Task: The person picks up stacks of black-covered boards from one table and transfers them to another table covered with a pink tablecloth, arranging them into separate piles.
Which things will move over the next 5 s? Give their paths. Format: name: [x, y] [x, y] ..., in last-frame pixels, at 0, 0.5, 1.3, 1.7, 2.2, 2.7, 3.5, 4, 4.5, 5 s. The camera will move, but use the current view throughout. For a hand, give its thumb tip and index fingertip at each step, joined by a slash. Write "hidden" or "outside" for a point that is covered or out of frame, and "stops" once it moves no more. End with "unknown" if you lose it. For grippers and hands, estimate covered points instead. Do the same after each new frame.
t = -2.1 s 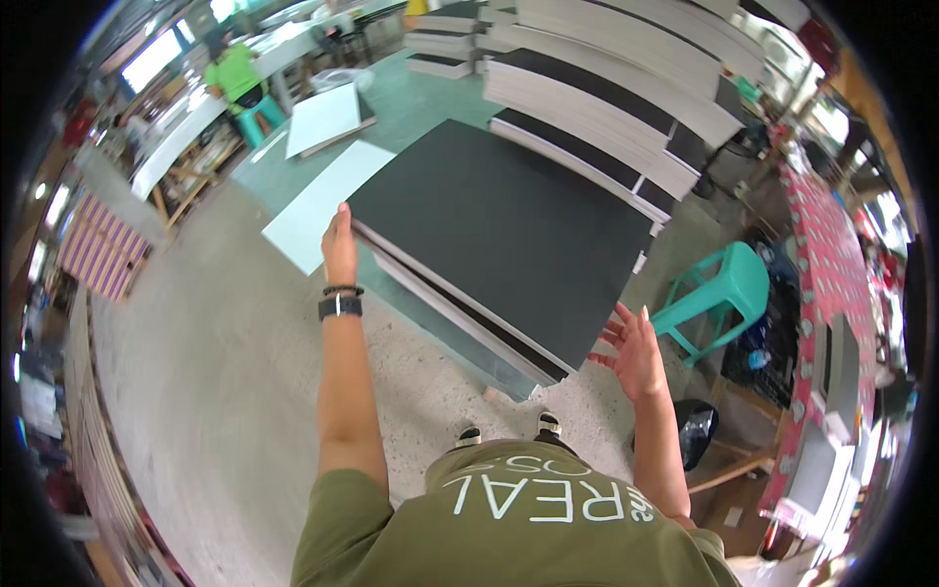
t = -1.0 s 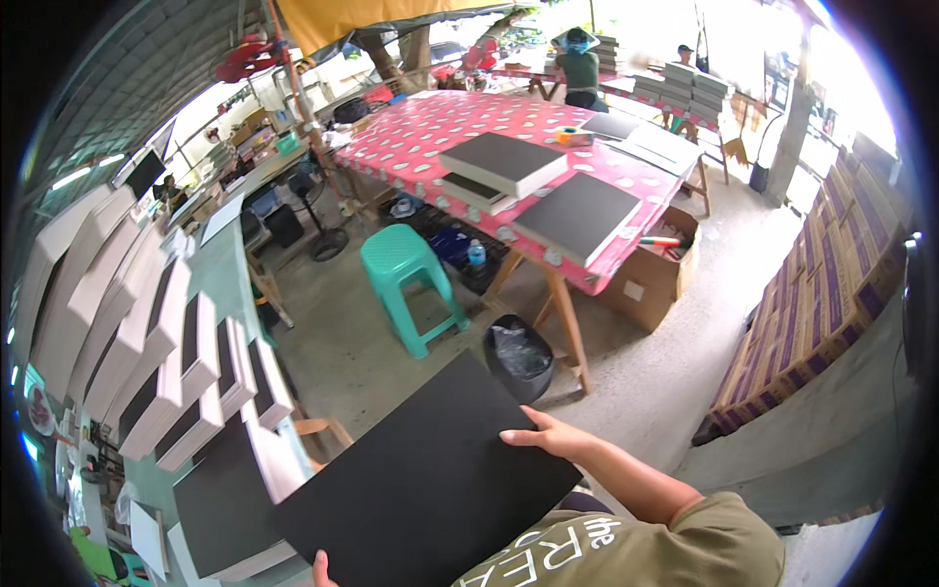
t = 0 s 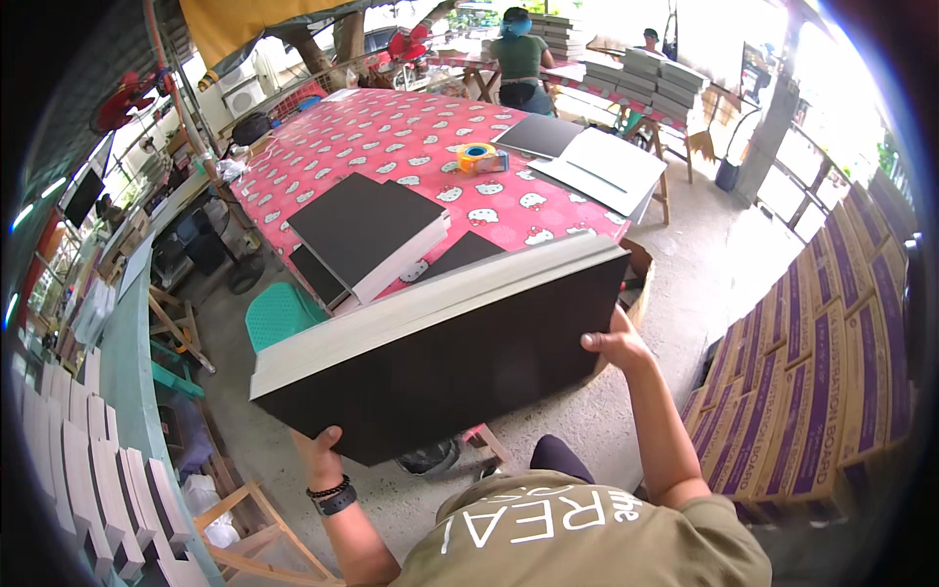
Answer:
thick stack of black-covered boards: [448, 349] [430, 312] [431, 306] [440, 288] [463, 234] [462, 242] [471, 240] stops
left hand: [338, 426]/[315, 388] [353, 416]/[327, 407] [302, 452]/[300, 415] [421, 263]/[373, 240] [422, 264]/[388, 245] [421, 262]/[388, 245] [417, 266]/[387, 248] [413, 263]/[387, 248] unknown
right hand: [585, 342]/[574, 296] [512, 275]/[489, 244] [507, 270]/[496, 248] [513, 269]/[500, 235] [557, 241]/[533, 207] [557, 256]/[541, 214] [555, 249]/[541, 219] [554, 238]/[530, 209] [554, 233]/[529, 207] [540, 241]/[533, 211]

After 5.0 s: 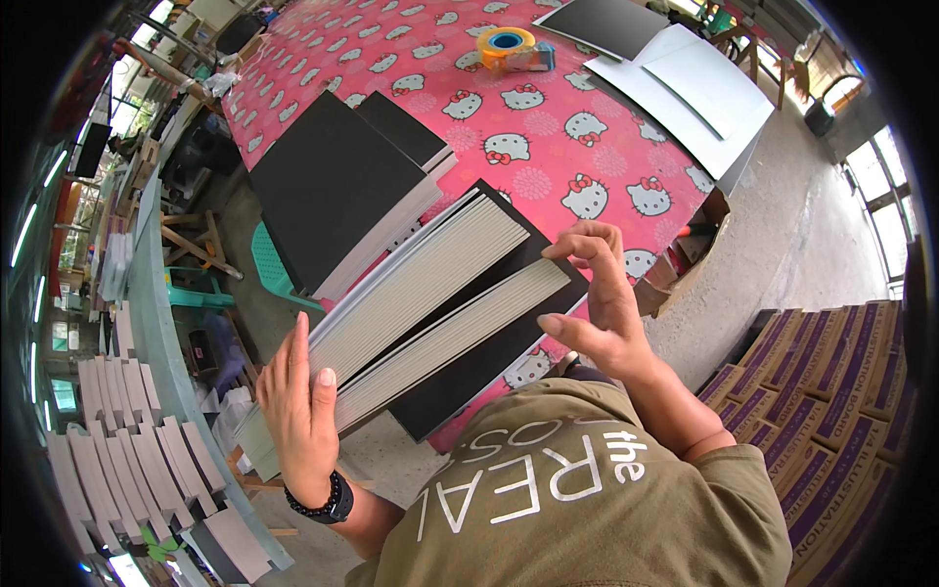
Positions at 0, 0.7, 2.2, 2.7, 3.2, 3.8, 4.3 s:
thick stack of black-covered boards: [417, 326] [417, 324] [416, 319] [413, 317] [412, 314] [390, 329] [387, 332]
right hand: [548, 328]/[552, 249] [562, 311]/[538, 233] [560, 285]/[518, 223] [552, 280]/[515, 215] [534, 291]/[514, 222] [541, 266]/[506, 198] [542, 269]/[506, 201]

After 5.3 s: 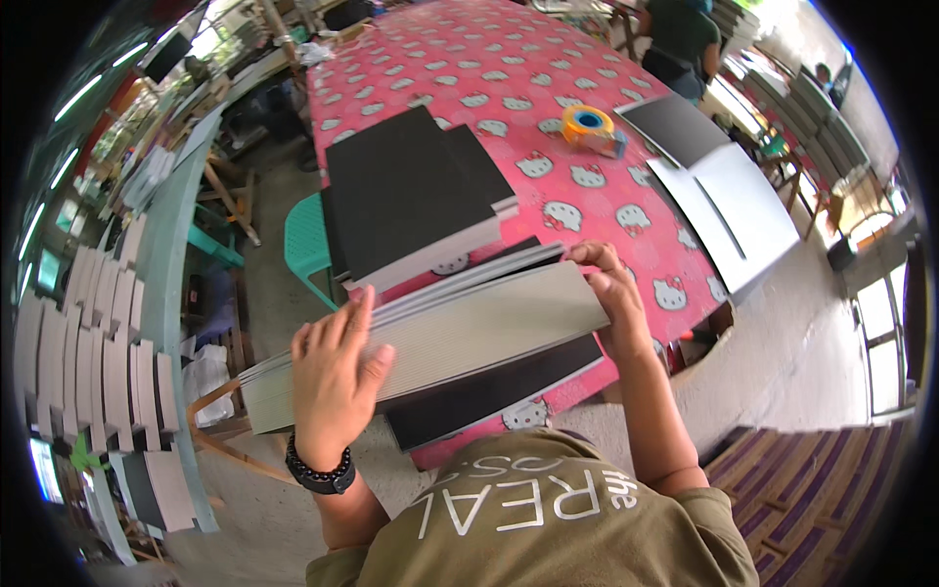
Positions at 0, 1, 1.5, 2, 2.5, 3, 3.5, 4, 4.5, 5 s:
thick stack of black-covered boards: [440, 335] [443, 376] [443, 372] [442, 365] [435, 422] [421, 396] [430, 418] [424, 353] [410, 167] [408, 185]
thin batch of black-covered boards: [440, 289] [406, 282] [397, 262] [404, 278] [476, 328] [466, 328] stops
left hand: [399, 357]/[371, 290] [419, 420]/[393, 360] [420, 421]/[381, 317] [408, 421]/[399, 351] [380, 468]/[388, 388] [382, 436]/[372, 346] [300, 424]/[300, 394] [293, 394]/[292, 377] [290, 181]/[293, 202] [318, 324]/[332, 320]
right hand: [598, 282]/[570, 261] [511, 240]/[507, 220] [564, 253]/[543, 255] [526, 250]/[520, 237] [572, 304]/[566, 283] [562, 417]/[558, 339] [553, 409]/[563, 350] [560, 343]/[568, 317] [475, 115]/[497, 135] [601, 222]/[609, 218]

